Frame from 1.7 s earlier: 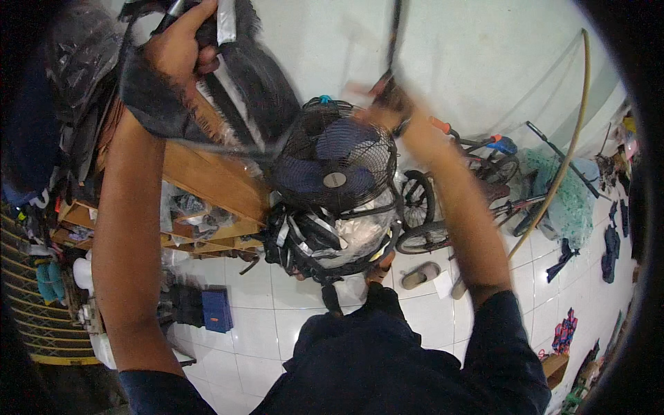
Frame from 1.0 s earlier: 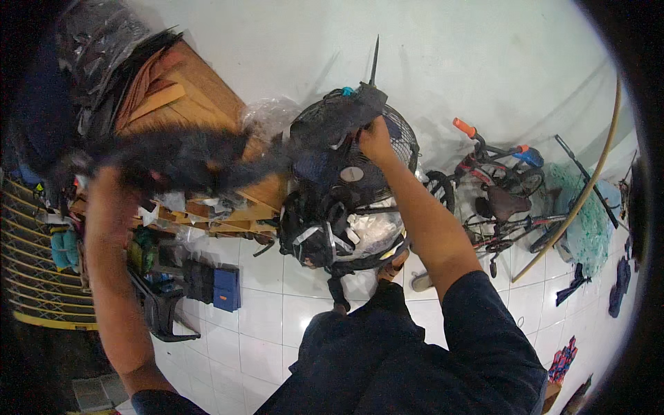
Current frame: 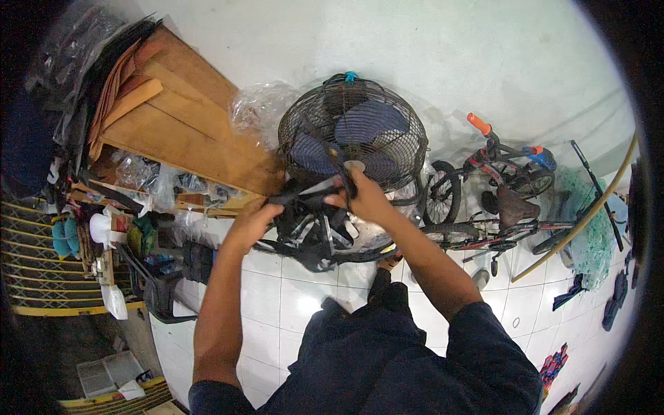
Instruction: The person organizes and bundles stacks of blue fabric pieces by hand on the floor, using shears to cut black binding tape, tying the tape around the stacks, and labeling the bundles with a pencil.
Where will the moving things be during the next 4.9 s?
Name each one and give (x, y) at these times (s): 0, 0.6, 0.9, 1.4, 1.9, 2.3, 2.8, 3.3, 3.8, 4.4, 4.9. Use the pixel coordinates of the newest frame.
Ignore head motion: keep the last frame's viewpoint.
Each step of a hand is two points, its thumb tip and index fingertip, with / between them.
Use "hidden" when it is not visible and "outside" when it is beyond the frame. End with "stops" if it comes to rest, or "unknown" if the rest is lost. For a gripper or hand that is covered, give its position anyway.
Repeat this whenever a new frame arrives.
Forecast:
black tailor's shears: (334, 158) (296, 247) (300, 242) (282, 298) (403, 365) outside outside outside outside hidden hidden
black and silver binding tape: (301, 202) (276, 232) (266, 244) (242, 268) (288, 307) (396, 352) (491, 372) (585, 355) (575, 335) hidden hidden
left hand: (280, 205)/(281, 210) (257, 208)/(256, 222) (245, 214)/(246, 225) (224, 226)/(224, 237) (289, 309)/(284, 309) (373, 333)/(370, 331) (490, 378)/(481, 373) (586, 359)/(582, 354) (580, 332)/(576, 330) unknown
right hand: (332, 199)/(346, 182) (307, 260)/(291, 280) (303, 251)/(310, 267) (274, 268)/(277, 280) (386, 369)/(394, 369) (407, 406)/(401, 409) (462, 414)/outside (476, 412)/(468, 414) outside (561, 393)/(557, 396) unknown

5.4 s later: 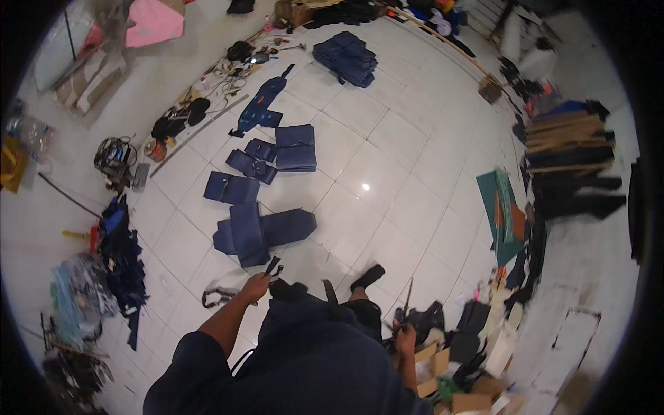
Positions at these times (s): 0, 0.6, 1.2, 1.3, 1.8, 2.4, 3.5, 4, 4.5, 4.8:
black tailor's shears: (406, 308) (418, 147) (367, 116) (361, 115) (351, 113) stops
black and silver binding tape: (230, 290) (306, 267) (342, 233) (341, 228) (341, 199) (350, 200) (342, 243) (336, 232) stops
left hand: (268, 278)/(266, 285) (354, 270)/(357, 273) (366, 219)/(365, 221) (357, 204)/(359, 209) (342, 191)/(341, 197) (343, 184)/(340, 186) (342, 273)/(334, 282) (269, 276)/(271, 282) (257, 273)/(258, 264) (254, 279)/(254, 268)
right hand: (396, 324)/(397, 327) (425, 165)/(433, 163) (377, 126)/(380, 121) (371, 123)/(374, 118) (355, 122)/(359, 119) (340, 139)/(337, 136) (327, 173)/(328, 172) (317, 179)/(308, 177) (256, 211)/(255, 208) (246, 205)/(249, 203)

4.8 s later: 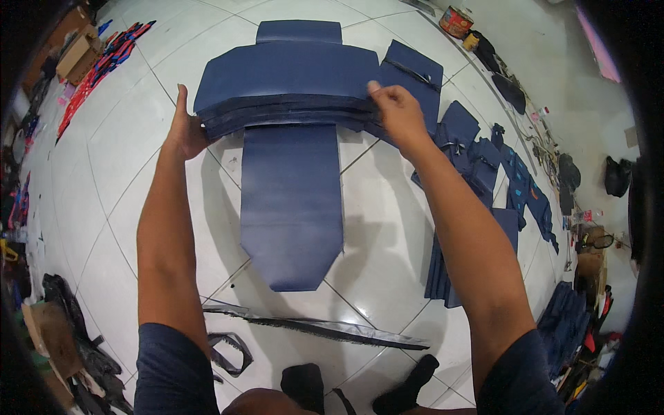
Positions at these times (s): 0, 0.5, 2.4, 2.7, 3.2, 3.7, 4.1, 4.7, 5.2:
black and silver binding tape: (270, 324) (270, 324) (270, 324) (270, 324) (233, 342) (251, 372) (246, 374) (253, 362) (273, 370)
stack of oblong blue fabric pieces: (288, 86) (294, 86) (375, 343) (374, 339) (374, 339) (379, 356) (385, 358) (380, 379) (402, 374)
left hand: (182, 86)/(221, 108) (209, 84)/(220, 99) (380, 303)/(372, 267) (363, 323)/(366, 303) (306, 342)/(294, 340) (369, 344)/(349, 342) (381, 345)/(364, 342) (393, 369)/(383, 365) (396, 385)/(387, 382)
right hand: (380, 85)/(381, 104) (399, 77)/(363, 105) outside (429, 367)/(437, 355) (446, 331)/(447, 328) (398, 374)/(404, 367) (388, 387)/(387, 382) (370, 401)/(367, 399) (409, 380)/(409, 374)

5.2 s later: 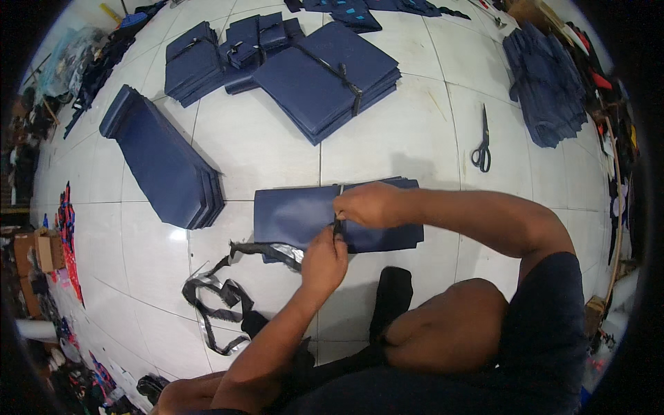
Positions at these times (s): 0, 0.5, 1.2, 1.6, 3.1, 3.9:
black and silver binding tape: (230, 288) (216, 296) (226, 297) (232, 293) (219, 304) (212, 311)
right hand: (346, 219)/(345, 214) (276, 238)/(257, 227) (270, 216)/(273, 198) (341, 230)/(330, 225) (356, 252)/(355, 249) (347, 241)/(337, 233)

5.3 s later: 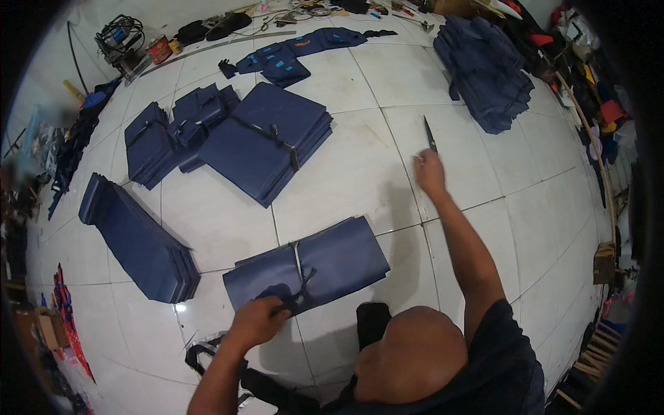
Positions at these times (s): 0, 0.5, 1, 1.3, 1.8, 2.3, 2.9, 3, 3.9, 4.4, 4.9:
black tailor's shears: (432, 141) (409, 170) (331, 285) (400, 217) (444, 200) stops
black and silver binding tape: (218, 358) (218, 364) (217, 373) (219, 374) (216, 354) stops
stack of oblong blue fabric pieces: (307, 269) (307, 269) (307, 269) (307, 269) (298, 273) (301, 273) (347, 233) (351, 228) stops
thin yellow pencil: (376, 135) hidden hidden hidden hidden (378, 136) (447, 153) (437, 176) (389, 185) (399, 184) (414, 212)
left hand: (281, 313)/(271, 310) (234, 308)/(228, 309) (231, 304)/(224, 306) (219, 362)/(209, 354) (239, 296)/(242, 293) (247, 298)/(248, 290) (302, 263)/(298, 261) (307, 256)/(303, 253) stops
right hand: (400, 164)/(407, 161) (414, 199)/(422, 198) (372, 301)/(378, 275) (409, 248)/(424, 238) (443, 233)/(454, 224) (379, 149)/(382, 141) (433, 153)/(435, 153) (418, 175)/(419, 173) (380, 192)/(384, 190) (391, 191)/(394, 189) (399, 215)/(402, 214)

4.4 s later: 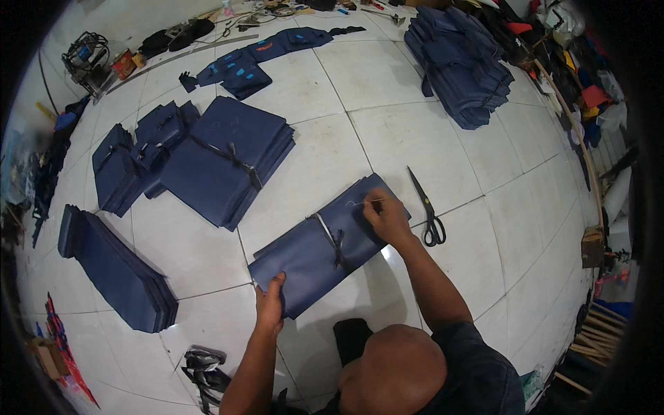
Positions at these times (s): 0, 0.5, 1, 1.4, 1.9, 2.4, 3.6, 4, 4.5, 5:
stack of oblong blue fabric pieces: (328, 244) (329, 245) (329, 245) (328, 247) (330, 247) (330, 246) (334, 249) (335, 253) (312, 281) (260, 321)
thin yellow pencil: (373, 201) (391, 231) (394, 226) (395, 234) (396, 230) (394, 227) (400, 248) hidden hidden hidden
left hand: (281, 275)/(278, 271) (282, 275)/(279, 272) (292, 282)/(286, 275) (292, 282)/(288, 275) (284, 284)/(281, 274) (285, 284)/(280, 273) (291, 286)/(291, 273) (300, 291)/(307, 284) (287, 324)/(290, 312) (296, 382)/(298, 367)
right hand: (368, 205)/(371, 202) (377, 230)/(380, 228) (382, 229)/(384, 225) (382, 235)/(385, 231) (379, 233)/(381, 230) (379, 232)/(381, 226) (415, 245)/(406, 252) (387, 242)/(387, 250) (357, 257)/(362, 258) (275, 308)/(285, 275)

